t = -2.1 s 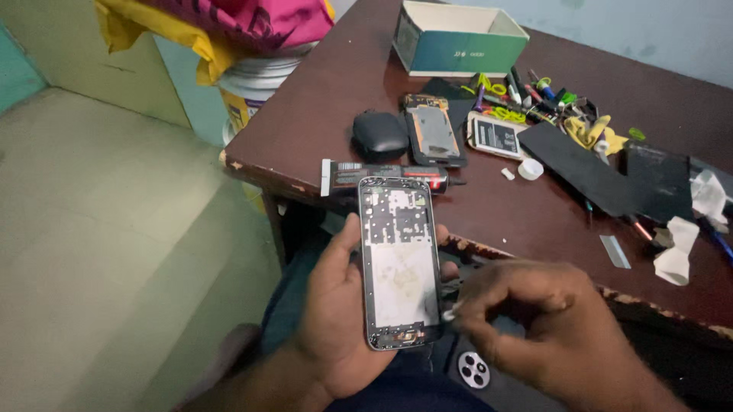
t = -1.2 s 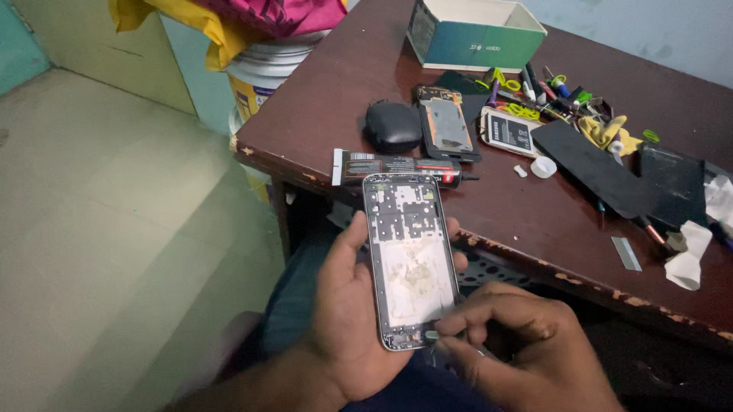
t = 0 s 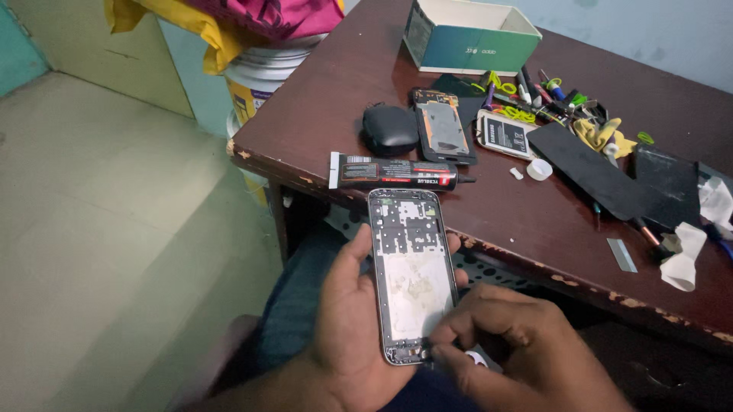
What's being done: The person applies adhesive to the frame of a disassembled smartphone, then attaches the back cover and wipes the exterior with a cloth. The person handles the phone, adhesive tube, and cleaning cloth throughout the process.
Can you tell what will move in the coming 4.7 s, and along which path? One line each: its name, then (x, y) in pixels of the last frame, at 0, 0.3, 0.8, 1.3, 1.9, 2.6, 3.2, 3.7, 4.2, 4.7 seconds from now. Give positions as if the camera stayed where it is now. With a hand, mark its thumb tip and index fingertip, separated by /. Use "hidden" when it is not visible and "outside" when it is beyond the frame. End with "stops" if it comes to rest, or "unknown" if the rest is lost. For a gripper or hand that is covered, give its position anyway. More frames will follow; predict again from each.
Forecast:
smartphone body frame: (413, 276) (416, 282) (416, 282) (414, 280) (417, 281) (415, 281) (420, 292) stops
gold-bezel display panel: (443, 128) (443, 128) (443, 128) (443, 128) (443, 128) (443, 128) (443, 128) (458, 122) (644, 222) (500, 395)
small oval home button: (425, 353) (421, 358) (421, 357) (425, 354) (422, 355) (428, 356) (429, 366) (430, 373) (438, 364) (430, 365)
left hand: (365, 228)/(433, 228) (369, 235)/(438, 231) (369, 235)/(437, 233) (366, 233)/(436, 230) (370, 234)/(440, 232) (367, 235)/(439, 233) (360, 234)/(443, 236) (362, 234)/(447, 242) (366, 237)/(444, 237) (372, 238)/(442, 247)
right hand: (443, 368)/(445, 354) (437, 366)/(443, 358) (437, 368)/(444, 356) (441, 360)/(445, 354) (433, 361)/(442, 354) (448, 344)/(454, 336) (467, 140)/(488, 134) (458, 120)/(463, 117) (706, 240)/(596, 168) (503, 401)/(477, 360)

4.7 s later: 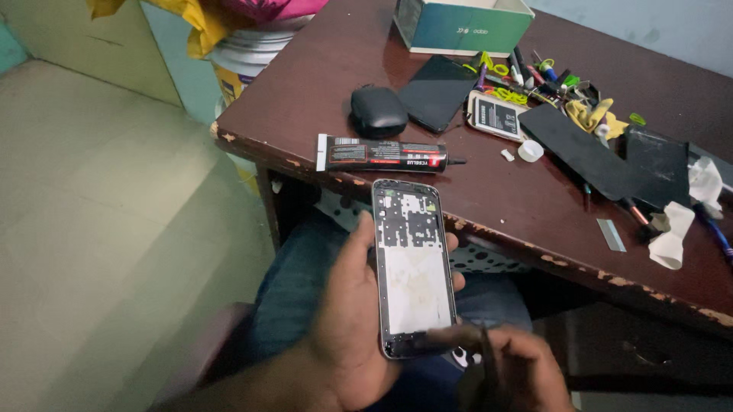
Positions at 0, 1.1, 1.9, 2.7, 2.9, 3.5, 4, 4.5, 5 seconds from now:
smartphone body frame: (413, 268) (420, 277) (433, 281) (439, 283) (439, 285) (442, 291) (459, 307) (470, 317) (467, 317)
gold-bezel display panel: (491, 372) (528, 373) (617, 361) (562, 387) (562, 384) (568, 342) (560, 334) (523, 318) (508, 318)
small oval home button: (421, 342) (427, 354) (445, 357) (448, 362) (447, 364) (452, 369) (480, 381) (487, 391) (483, 389)
left hand: (361, 217)/(434, 224) (369, 224)/(442, 231) (397, 244)/(453, 239) (418, 268)/(461, 249) (418, 268)/(464, 251) (399, 246)/(464, 245) (406, 257)/(475, 254) (420, 257)/(500, 264) (416, 257)/(489, 257)
right hand: (495, 378)/(470, 338) (506, 364)/(506, 314) (662, 359)/(540, 298) (592, 378)/(512, 317) (588, 375)/(512, 316) (615, 358)/(554, 299) (586, 336)/(541, 290) (533, 327)/(529, 277) (513, 328)/(511, 277)

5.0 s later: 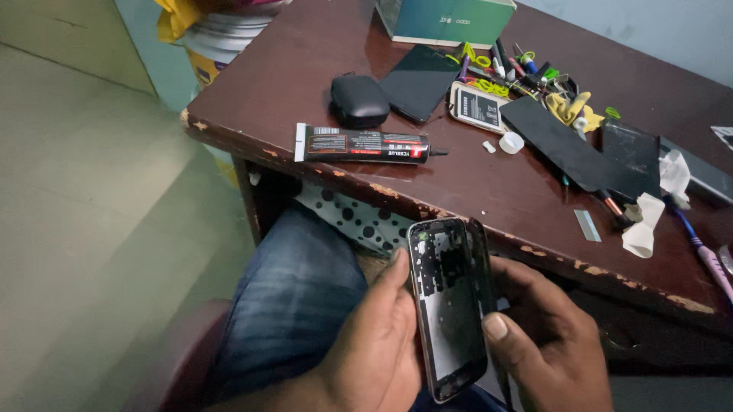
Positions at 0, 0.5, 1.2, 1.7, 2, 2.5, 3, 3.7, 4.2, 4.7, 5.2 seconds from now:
smartphone body frame: (447, 309) (445, 310) (439, 313) (434, 316) (435, 316) (438, 318) (444, 301) (434, 292) (442, 288) (441, 291) (453, 306)
gold-bezel display panel: (487, 309) (483, 311) (464, 312) (451, 313) (451, 313) (445, 314) (445, 301) (435, 292) (442, 288) (441, 291) (453, 306)
small oval home button: (463, 380) hidden hidden hidden hidden hidden (470, 378) (460, 368) (483, 365) (477, 369) hidden
left hand: (396, 249)/(469, 248) (399, 251)/(473, 257) (404, 256)/(476, 255) (402, 261)/(473, 262) (401, 260)/(474, 266) (401, 257)/(467, 259) (386, 240)/(453, 244) (424, 266)/(442, 248) (473, 330)/(449, 250) (482, 338)/(454, 250) (472, 364)/(454, 262)
right hand: (492, 319)/(490, 269) (483, 313)/(485, 267) (472, 312)/(482, 265) (452, 316)/(477, 264) (430, 322)/(476, 260) (413, 325)/(473, 255) (546, 329)/(517, 296) (468, 362)/(477, 316) (520, 341)/(490, 322) (511, 349)/(483, 332) (511, 348)/(506, 316)

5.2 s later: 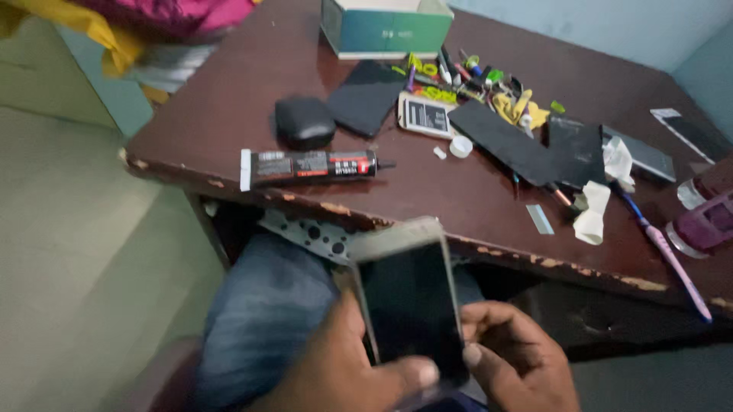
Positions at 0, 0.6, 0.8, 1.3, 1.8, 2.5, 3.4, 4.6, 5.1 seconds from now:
smartphone body frame: (410, 311) (464, 342) (473, 344) (448, 289) (473, 322) (438, 252) (458, 264) (461, 282) (490, 334)
gold-bezel display panel: (410, 311) (464, 342) (473, 344) (448, 289) hidden hidden hidden (461, 282) (490, 334)
small oval home button: hidden hidden hidden hidden hidden hidden hidden (534, 302) (513, 295)
left hand: (422, 370)/(403, 270) (446, 289)/(465, 278) (465, 285)/(475, 278) (410, 213)/(425, 212) (416, 258)/(445, 256) (463, 289)/(445, 208) (473, 309)/(471, 229) (482, 311)/(536, 267) (483, 301)/(491, 273)
right hand: (473, 344)/(468, 314) (509, 297)/(499, 281) (515, 298)/(511, 286) (482, 324)/(480, 312) (566, 350)/(557, 317) (495, 308)/(485, 273) (484, 315)/(487, 285) (519, 331)/(516, 285) (527, 307)/(518, 285)

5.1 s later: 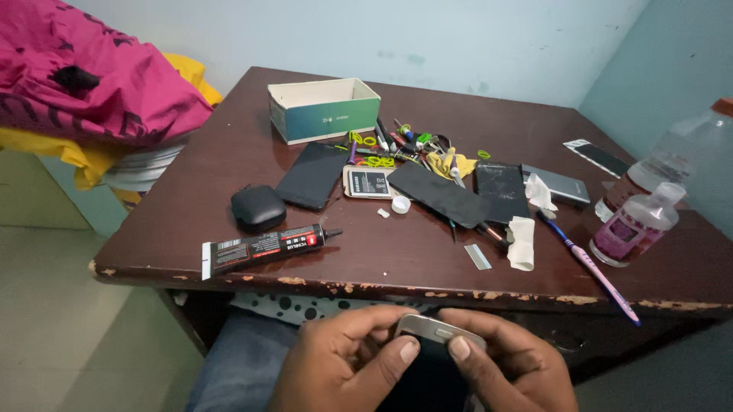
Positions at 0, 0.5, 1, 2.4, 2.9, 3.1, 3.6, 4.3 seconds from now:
smartphone body frame: (429, 372) (422, 377) (421, 385) (407, 386) (407, 380) (401, 377) stops
gold-bezel display panel: (429, 372) (422, 377) hidden hidden (410, 380) (403, 377) (401, 373) (405, 380)
small oval home button: (443, 333) hidden hidden hidden hidden (420, 344) hidden hidden
left hand: (407, 344)/(417, 317) (411, 360)/(415, 333) (433, 393)/(428, 373) (422, 407)/(401, 384) (417, 399)/(391, 386) (398, 358)/(406, 350) (395, 352)/(406, 336) (399, 359)/(398, 347)
right hand: (462, 341)/(456, 321) (457, 347)/(452, 339) (452, 353)/(477, 377) (423, 360)/(432, 370) (425, 328)/(419, 347) (483, 305)/(460, 326) (421, 329)/(411, 322) (413, 326)/(406, 328)

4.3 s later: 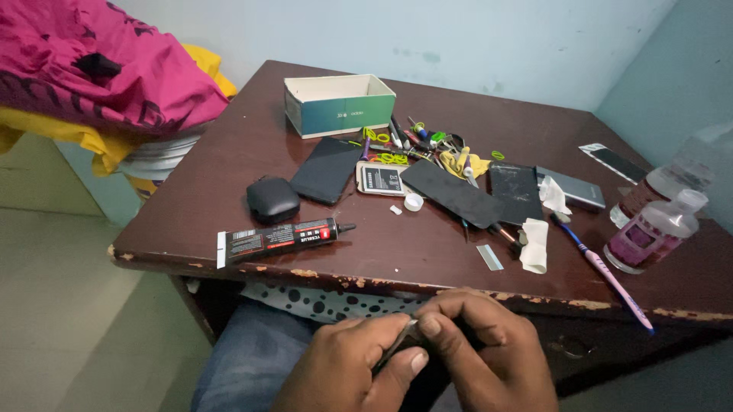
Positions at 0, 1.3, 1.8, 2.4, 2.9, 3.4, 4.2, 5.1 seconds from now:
smartphone body frame: (417, 372) (423, 353) (435, 360) (435, 351) (434, 355) (402, 366) (394, 331) (429, 367)
gold-bezel display panel: (420, 374) (423, 353) (435, 360) (435, 351) (434, 355) (402, 366) (394, 331) (429, 367)
small oval home button: hidden (414, 295) (417, 295) (420, 295) (410, 307) (374, 303) (319, 296) hidden
left hand: (416, 353)/(414, 341) (381, 301)/(399, 291) (396, 303)/(381, 341) (380, 311)/(397, 294) (388, 309)/(384, 318) (399, 315)/(400, 310) (372, 288)/(363, 269) (401, 313)/(414, 297)
right hand: (429, 321)/(421, 323) (443, 317)/(440, 291) (448, 341)/(448, 299) (449, 320)/(447, 288) (443, 333)/(443, 294) (418, 347)/(420, 308) (485, 335)/(476, 314) (437, 343)/(457, 293)

